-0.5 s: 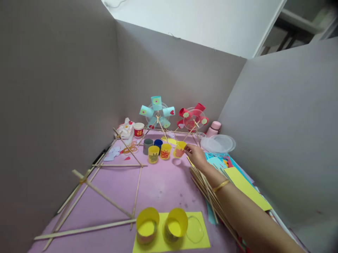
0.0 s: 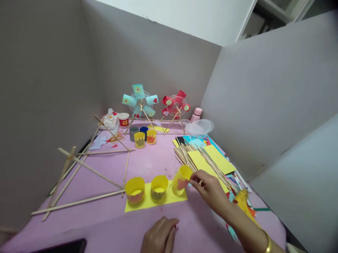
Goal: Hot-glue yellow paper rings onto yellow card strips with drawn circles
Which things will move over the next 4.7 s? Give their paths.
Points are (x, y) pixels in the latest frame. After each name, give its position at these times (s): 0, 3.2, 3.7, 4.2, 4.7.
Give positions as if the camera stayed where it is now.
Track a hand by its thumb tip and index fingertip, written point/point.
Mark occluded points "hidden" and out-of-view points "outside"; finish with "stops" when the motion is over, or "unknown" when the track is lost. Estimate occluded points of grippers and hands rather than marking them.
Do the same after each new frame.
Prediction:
yellow paper ring with pink flower: (182, 179) (180, 187) (180, 187) (179, 190) (178, 186)
right hand: (191, 180)/(191, 184) (174, 198)/(178, 178) (176, 196)/(177, 178) (174, 205)/(180, 178) (184, 200)/(188, 174)

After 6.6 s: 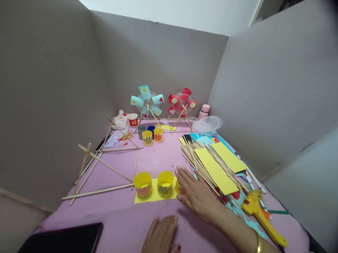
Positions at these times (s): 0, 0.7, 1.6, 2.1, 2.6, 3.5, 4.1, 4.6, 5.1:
left hand: (176, 245)/(180, 222) (176, 248)/(176, 221) (174, 242)/(174, 218) (171, 245)/(173, 221) unknown
right hand: (179, 195)/(174, 173) (182, 172)/(179, 156) (154, 173)/(156, 160) (128, 187)/(132, 168) (170, 167)/(173, 155) (147, 183)/(148, 165) (175, 174)/(176, 158) (206, 196)/(199, 188) (198, 197)/(193, 193)

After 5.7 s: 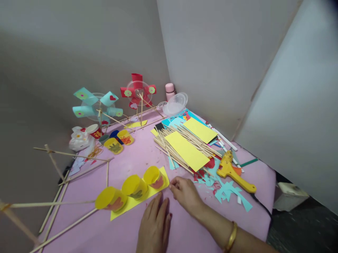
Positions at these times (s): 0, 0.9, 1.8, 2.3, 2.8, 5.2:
left hand: (169, 215)/(168, 200) (106, 229)/(109, 226) (111, 217)/(108, 222) (110, 216)/(106, 217) (109, 221)/(104, 223) (114, 223)/(106, 217)
right hand: (171, 185)/(170, 189) (165, 190)/(170, 194) (162, 189)/(168, 193) (164, 185)/(170, 181) (168, 185)/(174, 178) (230, 175)/(228, 169)

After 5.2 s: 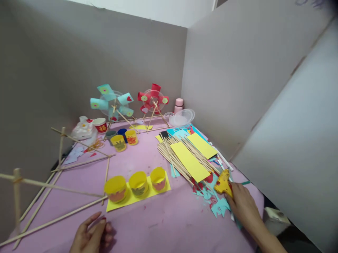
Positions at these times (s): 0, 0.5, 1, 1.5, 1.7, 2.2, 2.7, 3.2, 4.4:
yellow hot glue gun: (225, 186) (240, 182) (218, 185) (241, 183) (256, 177) (237, 184) (192, 197) (183, 197) (186, 197)
white marker pen: hidden (213, 165) (186, 190) (198, 215) (196, 173) (198, 150) stops
left hand: (112, 219)/(102, 213) (155, 186)/(158, 182) (183, 193)/(182, 178) (185, 223)/(189, 226) (197, 186)/(195, 192) (190, 146)/(189, 147) (161, 181)/(161, 187) (156, 178)/(156, 186) (158, 173)/(160, 179)
right hand: (227, 191)/(225, 186) (239, 188)/(232, 184) (222, 188)/(215, 191) (245, 185)/(233, 182) (260, 181)/(245, 175) (238, 185)/(224, 187) (190, 202)/(191, 216) (180, 201)/(184, 215) (183, 200)/(185, 218)

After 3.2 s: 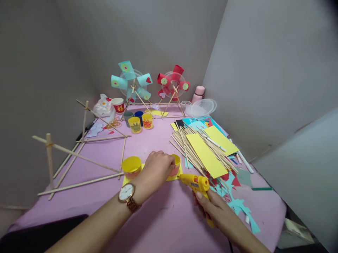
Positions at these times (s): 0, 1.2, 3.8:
left hand: (171, 164)/(170, 171) (173, 159)/(175, 165) (171, 161)/(171, 167)

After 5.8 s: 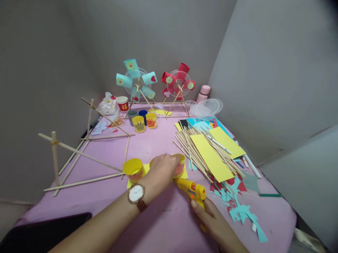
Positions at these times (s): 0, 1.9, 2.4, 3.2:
yellow hot glue gun: (194, 193) hidden (222, 188) (247, 191)
left hand: (174, 167)/(178, 169) (177, 167)/(177, 172) (181, 166)/(180, 168) (176, 206)/(179, 196)

